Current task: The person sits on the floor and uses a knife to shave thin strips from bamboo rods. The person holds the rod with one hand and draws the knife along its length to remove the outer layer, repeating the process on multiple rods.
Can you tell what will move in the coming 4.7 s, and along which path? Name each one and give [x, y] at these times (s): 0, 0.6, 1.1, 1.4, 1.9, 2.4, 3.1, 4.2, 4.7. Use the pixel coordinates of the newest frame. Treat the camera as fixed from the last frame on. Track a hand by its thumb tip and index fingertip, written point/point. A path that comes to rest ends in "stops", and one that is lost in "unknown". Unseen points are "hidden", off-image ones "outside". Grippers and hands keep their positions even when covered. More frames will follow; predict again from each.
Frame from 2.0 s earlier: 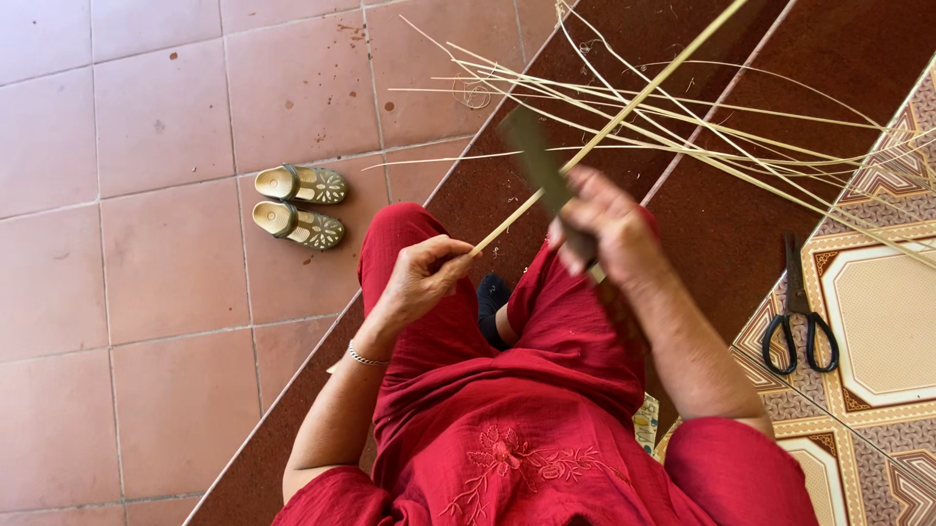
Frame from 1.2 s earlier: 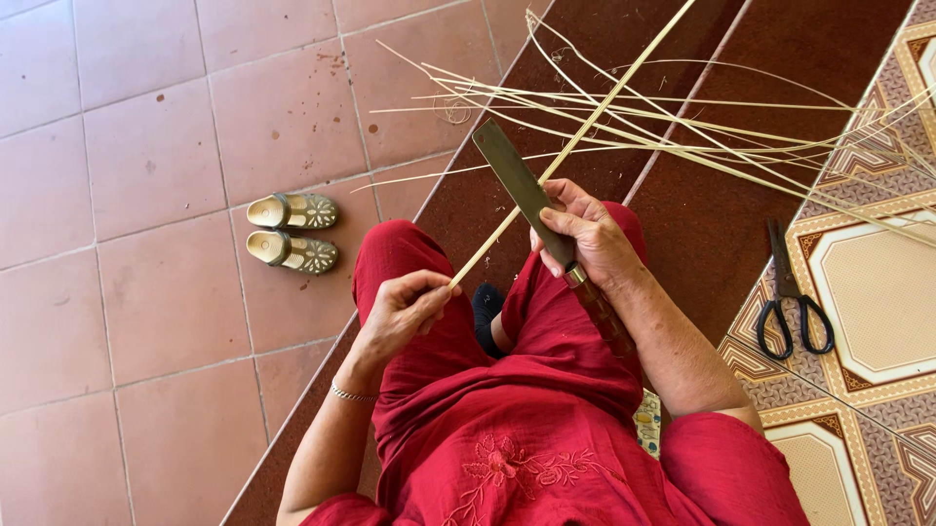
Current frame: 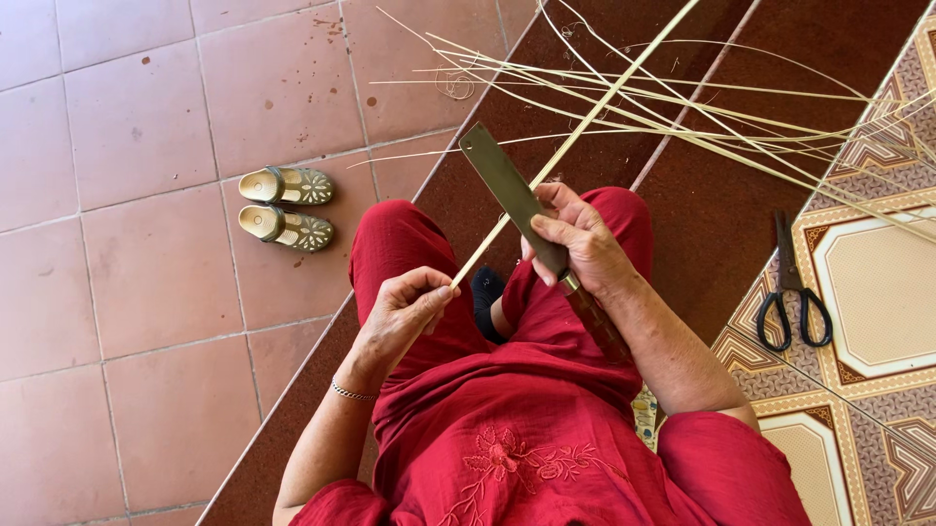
cleaver knife with wooden handle: [546, 245] [553, 252] [582, 256] [647, 230] [580, 287] [707, 181] [570, 281] [587, 264] [564, 284]
long thin bamboo strip: [578, 131] [586, 137] [623, 156] [637, 184] [631, 173] [620, 176] [630, 177] [235, 151] [209, 189]
left hand: [450, 288]/[457, 291] [443, 294]/[450, 300] [445, 324]/[451, 330] [430, 341]/[434, 350] [505, 285]/[509, 290] [428, 312]/[435, 311] [470, 301]/[477, 305] [344, 279]/[351, 283] [354, 306]/[355, 300]
right hand: [534, 220]/[523, 203] [543, 226]/[531, 209] [581, 225]/[571, 215] [652, 195]/[643, 190] [575, 260]/[555, 239] [715, 126]/[700, 124] [565, 252]/[551, 244] [580, 223]/[560, 208] [563, 245]/[539, 226]

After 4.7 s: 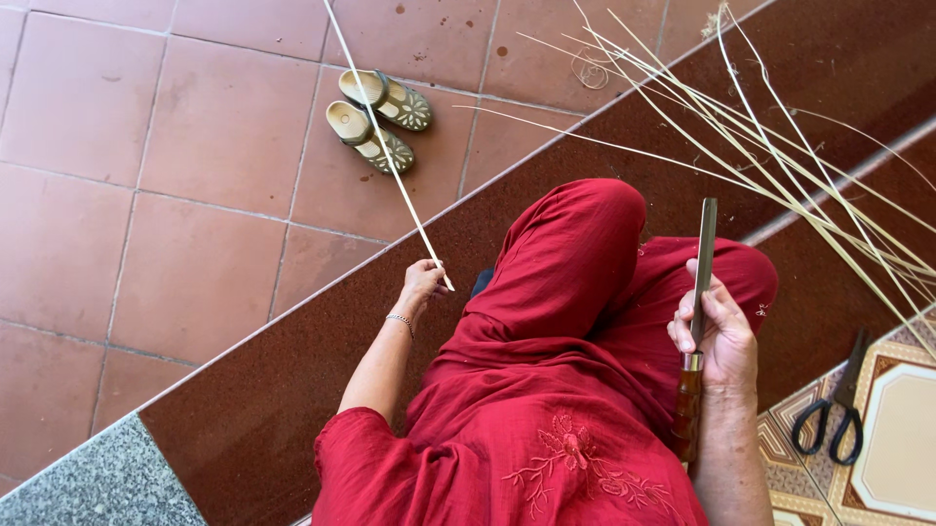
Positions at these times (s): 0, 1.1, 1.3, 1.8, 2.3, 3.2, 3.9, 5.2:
cleaver knife with wooden handle: [696, 333] [805, 284] [797, 282] [776, 298] [780, 306] [776, 322] [760, 337] [707, 340]
long thin bamboo strip: [358, 82] outside stops
long bamboo strip with tapered end: hidden hidden [834, 195] [839, 240] [774, 240] [798, 262] [730, 277] [645, 290]
left hand: [452, 258]/[453, 252] [757, 143]/[796, 105] [778, 137]/[798, 131] [767, 168]/[758, 164] [745, 230]/[746, 222] [706, 215]/[697, 207] [553, 245]/[541, 246] [596, 290]/[592, 291]
right hand: [714, 297]/[694, 268] [829, 260]/[814, 231] [819, 259]/[809, 232] [804, 273]/[791, 239] [810, 280]/[794, 249] [805, 291]/[796, 266] [788, 310]/[789, 282] [725, 305]/[716, 292]

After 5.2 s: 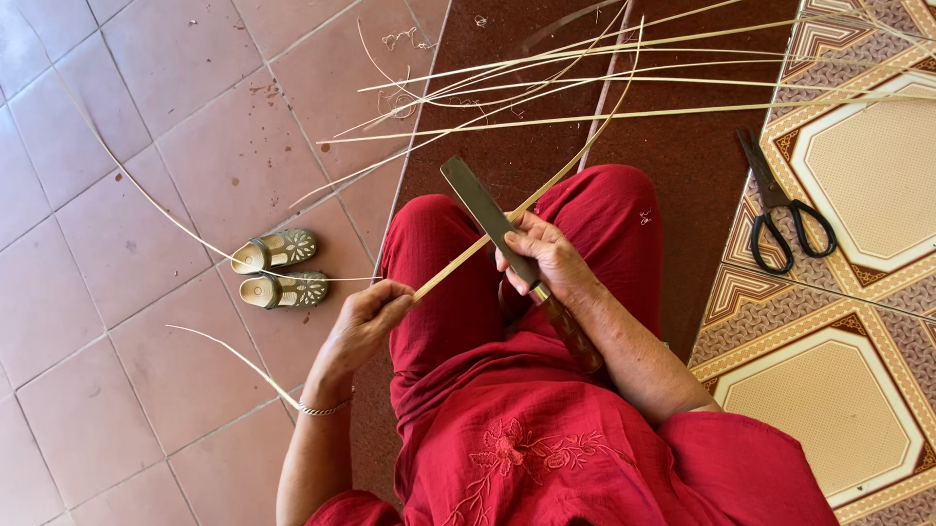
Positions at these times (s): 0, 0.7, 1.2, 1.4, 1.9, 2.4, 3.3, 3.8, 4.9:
cleaver knife with wooden handle: [524, 269] [535, 245] [527, 284] [509, 302] [527, 281] [528, 275] [522, 279] [593, 235] [610, 232]
long bamboo strip with tapered end: [446, 272] [414, 297] [451, 272] [451, 274] [439, 290] [428, 297] [420, 305] [381, 309] [431, 282]
left hand: [411, 302]/[415, 302] [416, 320]/[397, 287] [447, 275]/[449, 276] [449, 279]/[453, 277] [437, 292]/[443, 291] [427, 301]/[431, 299] [454, 281]/[454, 275] [411, 296]/[410, 293] [437, 282]/[442, 279]
right hand: [511, 233]/[499, 228] [529, 212]/[525, 206] [513, 255]/[494, 233] [492, 276]/[477, 256] [514, 250]/[506, 235] [521, 242]/[513, 233] [509, 249]/[507, 237] [591, 200]/[588, 188] [611, 191]/[596, 179]

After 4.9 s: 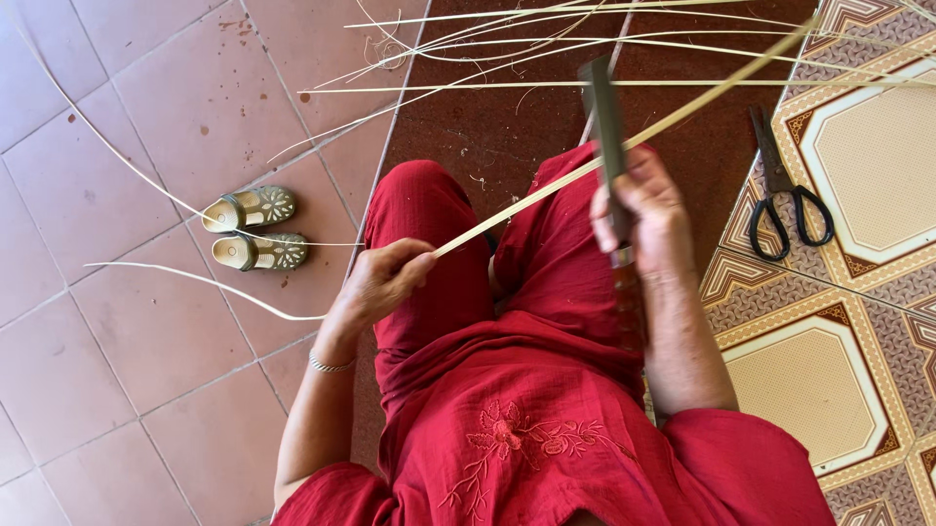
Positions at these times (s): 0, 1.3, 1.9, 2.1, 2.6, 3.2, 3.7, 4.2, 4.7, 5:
cleaver knife with wooden handle: [617, 216] [522, 271] [564, 242] [529, 266] [521, 267] [561, 233] [523, 266] [591, 216] [613, 214] [618, 214]
long bamboo strip with tapered end: [424, 260] [445, 261] [433, 278] [441, 267] [439, 271] [412, 290] [436, 285] [378, 310] [327, 315] [227, 310]
left hand: [430, 259]/[435, 256] [456, 256]/[453, 251] [444, 273]/[444, 270] [448, 264]/[448, 263] [446, 268]/[445, 267] [420, 286]/[420, 281] [464, 268]/[461, 263] [412, 289]/[409, 288] [370, 285]/[368, 280] [295, 212]/[292, 212]
right hand: [622, 173]/[607, 158] [511, 245]/[494, 221] [556, 209]/[542, 200] [520, 238]/[505, 224] [511, 242]/[503, 232] [554, 202]/[548, 195] [514, 236]/[511, 223] [590, 178]/[587, 167] [616, 175]/[604, 149] [628, 175]/[619, 134]

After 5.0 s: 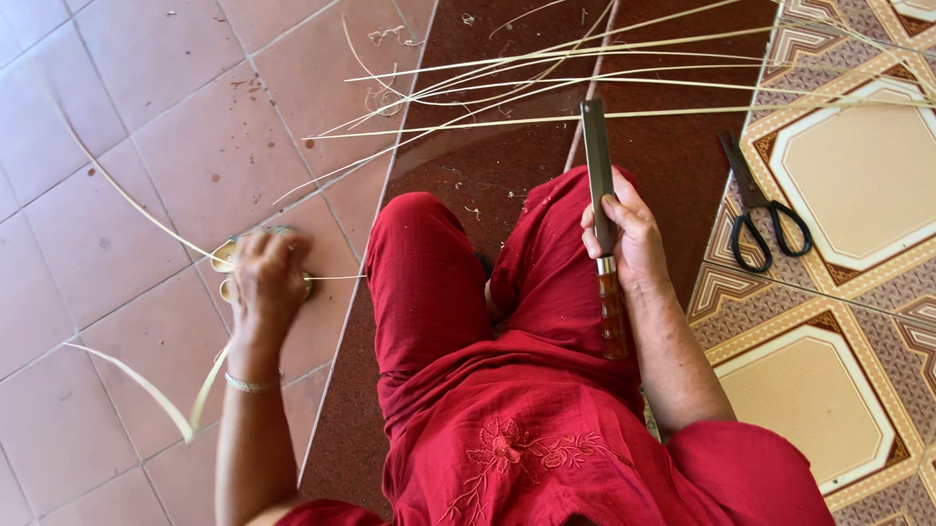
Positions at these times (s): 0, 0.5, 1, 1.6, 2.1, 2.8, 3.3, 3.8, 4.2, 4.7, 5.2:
cleaver knife with wooden handle: [603, 234] [596, 234] [592, 233] [587, 238] [544, 270] [497, 274] [481, 288] [491, 301] [492, 306] [501, 300] [549, 252]
long bamboo strip with tapered end: [234, 339] [119, 421] outside [272, 209] [419, 166] [473, 214] [453, 243] [454, 270] [441, 276] [442, 289] [426, 294]
right hand: [608, 196]/[598, 161] [598, 196]/[583, 167] [591, 197]/[576, 168] [585, 201]/[568, 177] [536, 236]/[515, 195] [479, 243]/[472, 226] [461, 261]/[452, 246] [469, 276]/[459, 258] [476, 284]/[474, 236] [482, 283]/[469, 240] [534, 226]/[530, 178]

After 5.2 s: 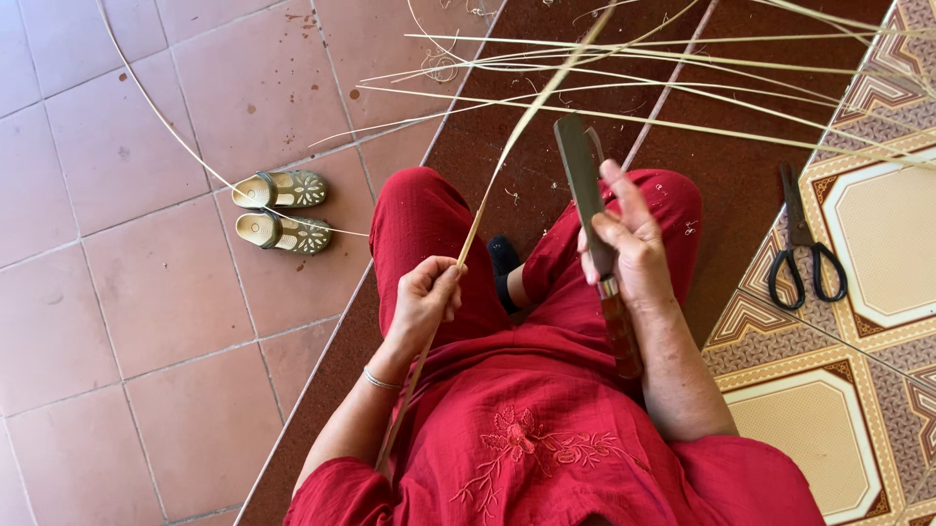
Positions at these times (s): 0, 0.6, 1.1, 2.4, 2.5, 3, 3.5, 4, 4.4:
cleaver knife with wooden handle: [600, 251] [554, 279] [516, 284] [555, 281] [542, 272] [524, 273] [553, 247] [540, 261] [563, 243]
long bamboo strip with tapered end: [458, 270] [341, 267] [430, 246] [504, 238] [492, 237] [477, 247] [470, 255] [477, 254] [478, 247]
left hand: [457, 270]/[465, 271] [330, 242]/[338, 244] [433, 244]/[431, 245] [487, 250]/[481, 254] [478, 249]/[473, 251] [470, 256]/[467, 252] [445, 277]/[441, 276] [434, 287]/[432, 287] [406, 294]/[403, 294]
right hand: [591, 221]/[595, 171] [541, 244]/[519, 209] [502, 254]/[481, 216] [545, 241]/[531, 222] [533, 235]/[520, 219] [510, 240]/[500, 226] [543, 214]/[538, 202] [534, 225]/[527, 217] [557, 210]/[552, 204]

